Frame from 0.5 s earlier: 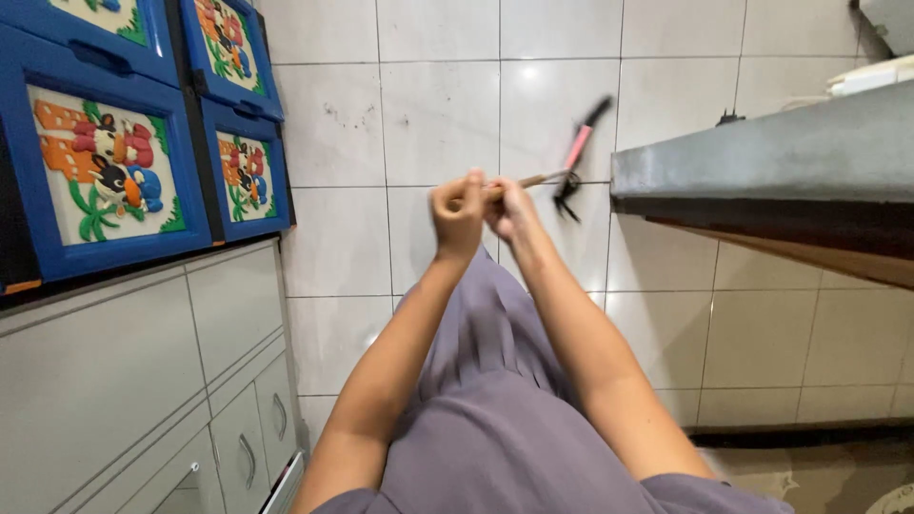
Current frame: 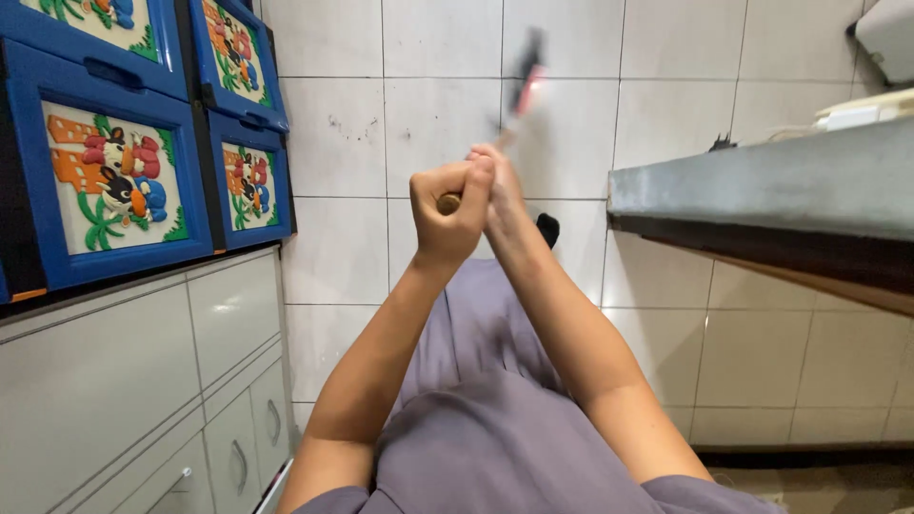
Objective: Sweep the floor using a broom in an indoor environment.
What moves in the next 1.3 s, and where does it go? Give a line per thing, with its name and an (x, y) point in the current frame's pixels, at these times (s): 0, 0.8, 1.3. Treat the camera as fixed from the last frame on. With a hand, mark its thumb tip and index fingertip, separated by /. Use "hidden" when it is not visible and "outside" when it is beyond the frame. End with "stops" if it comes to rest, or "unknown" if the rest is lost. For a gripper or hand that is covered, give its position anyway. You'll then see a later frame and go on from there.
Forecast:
wooden-handled broom with pink and black head: (504, 138) (520, 67) outside
left hand: (486, 159)/(469, 206) (580, 17)/(577, 69) outside
right hand: (474, 143)/(481, 159) (526, 77)/(532, 99) outside/(441, 5)

